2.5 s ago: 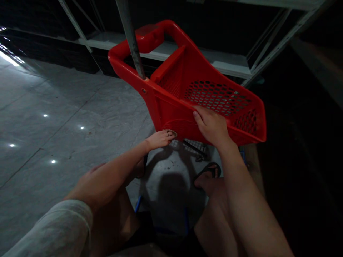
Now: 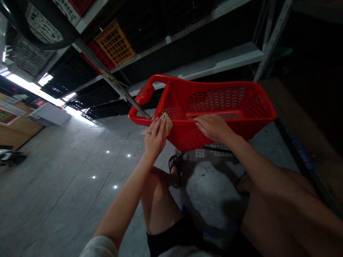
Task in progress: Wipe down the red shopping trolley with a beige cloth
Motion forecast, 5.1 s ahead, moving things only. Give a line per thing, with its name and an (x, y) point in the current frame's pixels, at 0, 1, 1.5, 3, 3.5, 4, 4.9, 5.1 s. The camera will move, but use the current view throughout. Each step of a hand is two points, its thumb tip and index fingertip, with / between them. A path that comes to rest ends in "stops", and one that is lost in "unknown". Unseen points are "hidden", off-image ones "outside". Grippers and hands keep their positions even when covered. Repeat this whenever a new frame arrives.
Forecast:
red shopping trolley: (201, 114) (206, 113) (207, 111) hidden (214, 158) (198, 157) stops
beige cloth: (168, 124) (181, 150) (192, 137) (205, 149) (225, 90) (216, 167) (187, 150) (186, 127)
left hand: (162, 131)/(165, 120) (174, 155)/(180, 153) (179, 141)/(190, 137) (194, 126)/(195, 118) (187, 28)/(199, 8) (210, 153)/(212, 146) (194, 106)/(199, 106) (185, 133)/(186, 131)

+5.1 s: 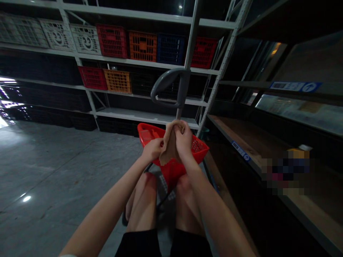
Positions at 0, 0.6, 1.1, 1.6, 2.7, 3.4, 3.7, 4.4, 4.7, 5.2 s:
red shopping trolley: (173, 156) (171, 152) (166, 150) (162, 150) (166, 150) (171, 148) (174, 144) (176, 145) (179, 139) (184, 135)
beige cloth: (170, 143) (162, 162) (173, 168) (160, 173) (180, 167) (192, 162) (195, 156) (200, 152) (180, 150) (189, 140)
left hand: (167, 148)/(166, 148) (159, 150)/(157, 155) (159, 149)/(163, 148) (159, 146)/(160, 146) (159, 140)/(154, 145) (171, 143)/(169, 147) (174, 143)/(166, 147) (164, 140)/(160, 147) (165, 138)/(163, 146) (177, 135)/(174, 142)
right hand: (176, 125)/(176, 123) (166, 152)/(166, 150) (178, 165)/(180, 152) (172, 159)/(167, 153) (184, 149)/(182, 149) (196, 145)/(194, 146) (200, 143)/(196, 141) (203, 146)/(200, 141) (180, 146)/(175, 141) (191, 139)/(187, 135)

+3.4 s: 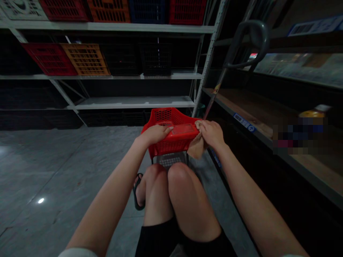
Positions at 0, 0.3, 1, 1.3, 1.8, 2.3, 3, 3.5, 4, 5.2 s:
red shopping trolley: (171, 134) (174, 128) (177, 129) (179, 122) (184, 116) (183, 116) (176, 124) (174, 127) (174, 131) (173, 131)
beige cloth: (197, 144) (199, 137) (204, 132) (182, 134) (190, 120) (188, 131) (201, 136) (210, 138) (202, 138) (192, 147)
left hand: (171, 129)/(169, 133) (174, 127)/(166, 133) (161, 126)/(159, 134) (163, 123)/(162, 133) (176, 117)/(174, 126) (181, 113)/(183, 123) (185, 126)/(182, 130) (175, 134)/(172, 135) (173, 137)/(173, 137) (173, 139)/(172, 136)
right hand: (200, 125)/(197, 126) (203, 122)/(199, 121) (207, 124)/(203, 119) (181, 130)/(175, 124) (192, 120)/(187, 115) (192, 123)/(188, 119) (198, 127)/(197, 126) (191, 130)/(190, 129) (202, 132)/(198, 129) (195, 146)/(190, 145)

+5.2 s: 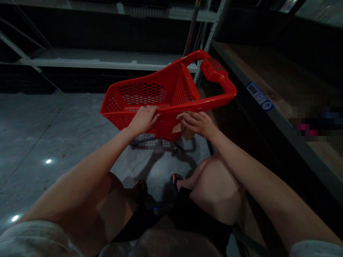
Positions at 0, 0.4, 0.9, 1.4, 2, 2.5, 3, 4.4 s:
red shopping trolley: (161, 104) (160, 104) (159, 103) (160, 102) (159, 101) (159, 102) (164, 104) (170, 110)
beige cloth: (183, 126) (185, 119) (173, 129) (198, 109) (176, 129) (170, 144) (204, 103) hidden
left hand: (159, 115)/(159, 110) (159, 117)/(161, 110) (159, 117)/(161, 109) (159, 117)/(161, 109) (158, 116)/(161, 106) (151, 115)/(151, 111) (162, 123)/(168, 114) (161, 130)/(163, 129)
right hand: (187, 125)/(181, 124) (196, 116)/(191, 114) (181, 130)/(175, 129) (204, 113)/(201, 107) (183, 130)/(182, 124) (176, 132)/(181, 129) (196, 108)/(199, 101) unknown

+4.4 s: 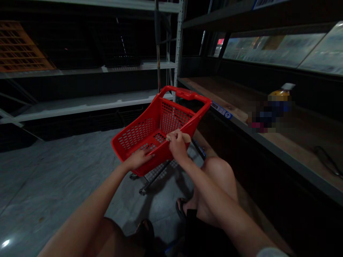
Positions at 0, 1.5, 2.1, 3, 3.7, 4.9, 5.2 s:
beige cloth: hidden (179, 154) (154, 164) (165, 134) (160, 142) (173, 139) (154, 165)
left hand: (154, 155)/(155, 154) (153, 150)/(158, 143) (154, 143)/(158, 138) (141, 144)/(146, 142) (152, 148)/(153, 148) stops

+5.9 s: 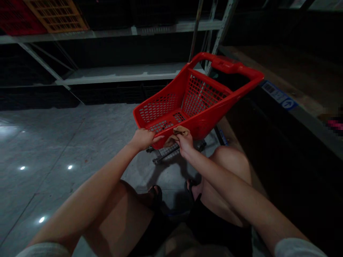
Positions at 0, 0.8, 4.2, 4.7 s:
red shopping trolley: (185, 107) (179, 101) (159, 97) (160, 97)
beige cloth: (177, 135) (185, 140) hidden (179, 138)
left hand: (163, 136)/(152, 139) (174, 136)/(168, 136) (168, 130)/(168, 132) (168, 131)/(169, 131)
right hand: (178, 134)/(182, 130) (185, 138)/(187, 131) unknown

